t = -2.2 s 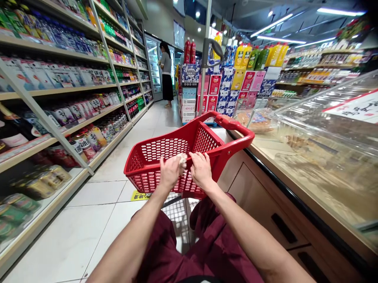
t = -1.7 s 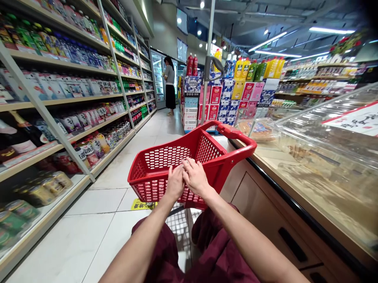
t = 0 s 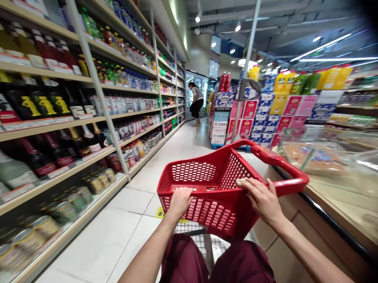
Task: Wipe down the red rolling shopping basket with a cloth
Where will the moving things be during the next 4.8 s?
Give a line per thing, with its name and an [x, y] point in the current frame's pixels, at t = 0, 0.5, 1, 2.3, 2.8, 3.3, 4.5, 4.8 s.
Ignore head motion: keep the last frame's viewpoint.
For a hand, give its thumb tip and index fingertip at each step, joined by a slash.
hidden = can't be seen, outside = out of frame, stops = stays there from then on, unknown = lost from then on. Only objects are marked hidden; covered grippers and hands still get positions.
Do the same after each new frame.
red rolling shopping basket: [216, 182] [183, 188] [131, 202] outside outside outside outside outside
small white cloth: [241, 182] [206, 184] [112, 221] outside outside outside [16, 247] outside
left hand: [192, 198]/[193, 192] [168, 214]/[167, 208] [103, 246]/[104, 238] unknown
right hand: [248, 190]/[239, 184] [212, 186]/[207, 182] [114, 231]/[105, 230] outside outside outside [49, 232]/[27, 234] [42, 247]/[18, 252]

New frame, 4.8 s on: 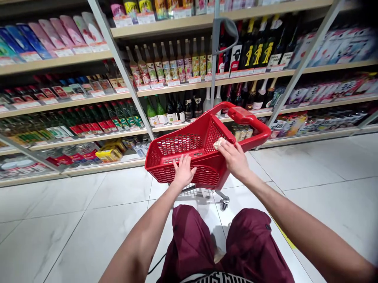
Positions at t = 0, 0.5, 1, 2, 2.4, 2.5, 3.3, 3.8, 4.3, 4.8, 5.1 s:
small white cloth: [219, 144] [206, 150] [246, 132] [199, 153] [195, 157] [193, 158] [175, 170] [181, 170] [176, 171] [162, 173] [177, 170]
left hand: [195, 167]/[191, 157] [195, 169]/[192, 157] [191, 171]/[193, 156] [188, 176]/[191, 159] [198, 170]/[194, 155] [204, 167]/[202, 152] [171, 173]/[177, 163] [170, 174]/[177, 164] [164, 176]/[170, 166] [159, 176]/[164, 166] [165, 175]/[172, 166]
right hand: [232, 149]/[224, 142] [219, 157]/[211, 151] [248, 146]/[241, 138] [210, 160]/[201, 153] [199, 164]/[199, 152] [196, 164]/[198, 149] [200, 165]/[199, 159] [198, 167]/[196, 160] stops

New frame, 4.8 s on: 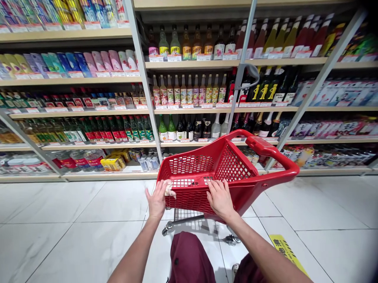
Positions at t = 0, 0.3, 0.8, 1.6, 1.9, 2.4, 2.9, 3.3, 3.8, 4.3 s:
small white cloth: [169, 190] [185, 189] [169, 188] [184, 188] [178, 188] [200, 188] [199, 189] [190, 186] [197, 188] [191, 188]
left hand: [167, 193]/[172, 183] [173, 193]/[180, 184] [170, 192]/[175, 181] [180, 191]/[186, 180] [175, 191]/[181, 179] [200, 192]/[200, 183] [190, 189]/[194, 181] [184, 189]/[188, 180] [186, 189]/[190, 181] [190, 187]/[195, 182]
right hand: [208, 191]/[206, 182] [209, 191]/[207, 182] [210, 191]/[207, 181] [209, 191]/[207, 179] [210, 192]/[208, 180] [211, 192]/[208, 180] [210, 191]/[207, 179] [210, 190]/[208, 179] [212, 192]/[208, 180] [217, 192]/[211, 180]

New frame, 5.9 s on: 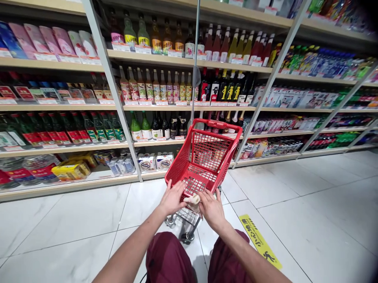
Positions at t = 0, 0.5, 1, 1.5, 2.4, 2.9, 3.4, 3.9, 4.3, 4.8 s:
red rolling shopping basket: [201, 164] [209, 166] [215, 168] [216, 169] stops
small white cloth: [193, 200] [189, 195] [193, 197] [195, 199] [202, 202] [209, 199] [218, 202] [227, 205] [220, 203] [225, 205]
left hand: [182, 198]/[184, 185] [186, 191]/[190, 188] [188, 193]/[196, 187] [184, 194]/[194, 182] [187, 196]/[195, 184] [192, 197]/[198, 187] [193, 199]/[201, 186] [191, 198]/[197, 185] [191, 199]/[196, 185] [193, 202]/[199, 186]
right hand: [202, 201]/[197, 193] [196, 196]/[192, 188] [202, 198]/[196, 190] [204, 198]/[199, 191] [211, 199]/[205, 190] [216, 201]/[213, 190] [222, 201]/[217, 191] stops

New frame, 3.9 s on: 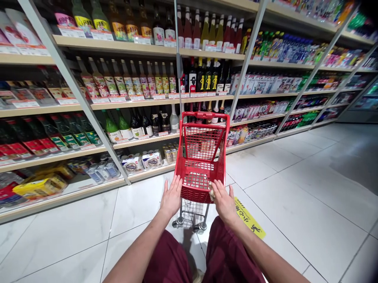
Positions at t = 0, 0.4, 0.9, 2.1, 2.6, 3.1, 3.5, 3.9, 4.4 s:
red rolling shopping basket: [201, 161] [200, 161] [202, 161] [201, 161] [200, 159] [189, 164] [172, 167] [162, 173] [154, 168]
small white cloth: [212, 193] [205, 193] [210, 194] [222, 197] [232, 187] [198, 175] [176, 177] [168, 179] [168, 177]
left hand: [178, 194]/[182, 179] [177, 195]/[182, 180] [180, 198]/[184, 181] [204, 196]/[210, 184] [191, 167]/[191, 160] [167, 173]/[170, 160] [152, 183]/[154, 167] [138, 190]/[143, 174] [138, 187]/[140, 173]
right hand: [211, 191]/[205, 182] [208, 192]/[201, 182] [209, 193]/[204, 182] [226, 198]/[219, 186] [238, 189]/[234, 177] [205, 175]/[200, 166] [184, 175]/[179, 167] [174, 177]/[167, 170] [178, 175]/[172, 166]

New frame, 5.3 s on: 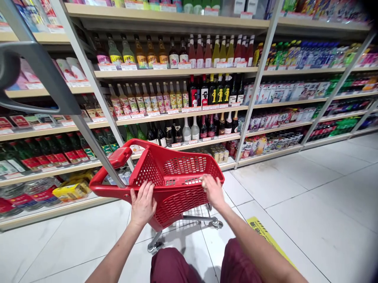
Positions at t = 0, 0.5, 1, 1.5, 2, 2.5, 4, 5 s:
red rolling shopping basket: [168, 181] [169, 183] [173, 182] [177, 182] [176, 183] [176, 181] [178, 186] [184, 193]
small white cloth: [204, 183] [213, 183] [194, 186] [162, 192] [158, 191] [174, 188] [228, 183] [132, 190]
left hand: [154, 199]/[155, 184] [155, 200]/[156, 186] [154, 203]/[155, 185] [130, 200]/[126, 184] [131, 202]/[128, 184] [155, 201]/[159, 184] [164, 206]/[167, 189] [126, 202]/[134, 186]
right hand: [212, 187]/[205, 177] [211, 188]/[206, 178] [196, 189]/[191, 180] [166, 194]/[161, 182] [164, 194]/[158, 183] [185, 192]/[177, 182] [228, 188]/[223, 180] [135, 188]/[134, 185]

